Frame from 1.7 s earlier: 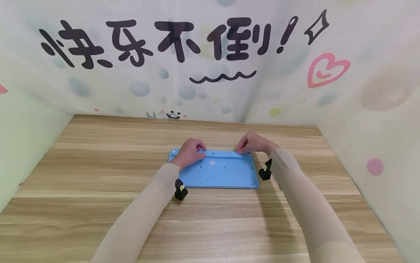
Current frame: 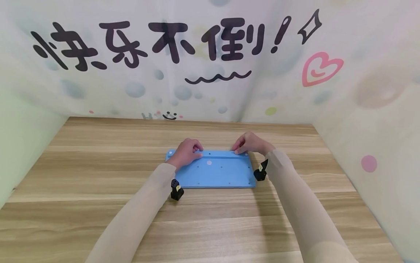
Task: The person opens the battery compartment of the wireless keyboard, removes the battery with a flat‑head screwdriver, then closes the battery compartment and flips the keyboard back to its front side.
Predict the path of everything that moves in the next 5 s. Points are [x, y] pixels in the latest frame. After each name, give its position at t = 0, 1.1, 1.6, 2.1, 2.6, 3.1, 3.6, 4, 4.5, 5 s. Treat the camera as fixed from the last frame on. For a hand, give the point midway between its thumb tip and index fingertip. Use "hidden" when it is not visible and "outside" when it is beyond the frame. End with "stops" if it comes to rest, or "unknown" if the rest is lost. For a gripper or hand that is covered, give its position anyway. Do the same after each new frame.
left hand: [202, 152] [175, 153] [161, 160] [165, 163] [170, 164] [169, 164] [168, 164] [168, 163] [167, 158] [167, 151]
right hand: [233, 151] [244, 156] [248, 164] [247, 169] [246, 168] [247, 167] [248, 164] [248, 165] [249, 161] [247, 159]

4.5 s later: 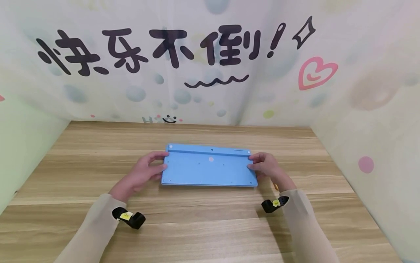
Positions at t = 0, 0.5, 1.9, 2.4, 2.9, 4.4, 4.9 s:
blue wireless keyboard: [210, 166] [209, 162] [203, 147] [203, 145] [201, 142] [205, 132] [207, 131]
blue battery cover: [240, 152] [238, 149] [232, 141] [231, 141] [228, 141] hidden hidden
left hand: [167, 160] [167, 153] [168, 127] [172, 123] [172, 121] [181, 103] [187, 100]
right hand: [247, 163] [245, 160] [233, 156] [222, 161] [210, 167] [214, 155] [215, 154]

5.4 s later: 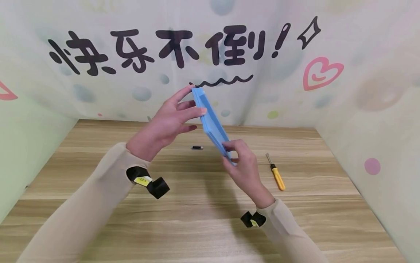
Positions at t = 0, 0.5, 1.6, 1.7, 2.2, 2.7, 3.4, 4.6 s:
blue wireless keyboard: [213, 126] [218, 130] [223, 127] [225, 125] [227, 117] [225, 112] [225, 110] [220, 129]
left hand: [200, 97] [206, 94] [210, 108] [208, 112] [197, 128] [190, 141] [193, 147] [179, 152]
right hand: [224, 150] [229, 148] [233, 144] [233, 142] [234, 134] [232, 131] [233, 127] [256, 119]

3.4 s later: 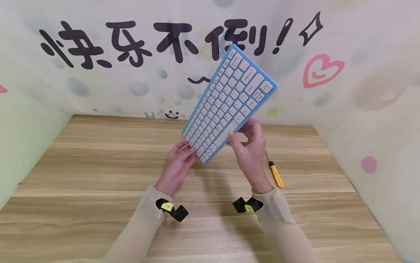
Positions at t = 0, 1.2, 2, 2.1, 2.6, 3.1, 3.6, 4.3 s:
blue wireless keyboard: [224, 107] [220, 127] [208, 143] [208, 144] [208, 149] [211, 158] [212, 164] hidden
left hand: [191, 145] [177, 150] [162, 149] [161, 149] [160, 149] [166, 153] [169, 159] unknown
right hand: [233, 125] [256, 117] [255, 129] [254, 131] [253, 138] [253, 151] [252, 161] unknown

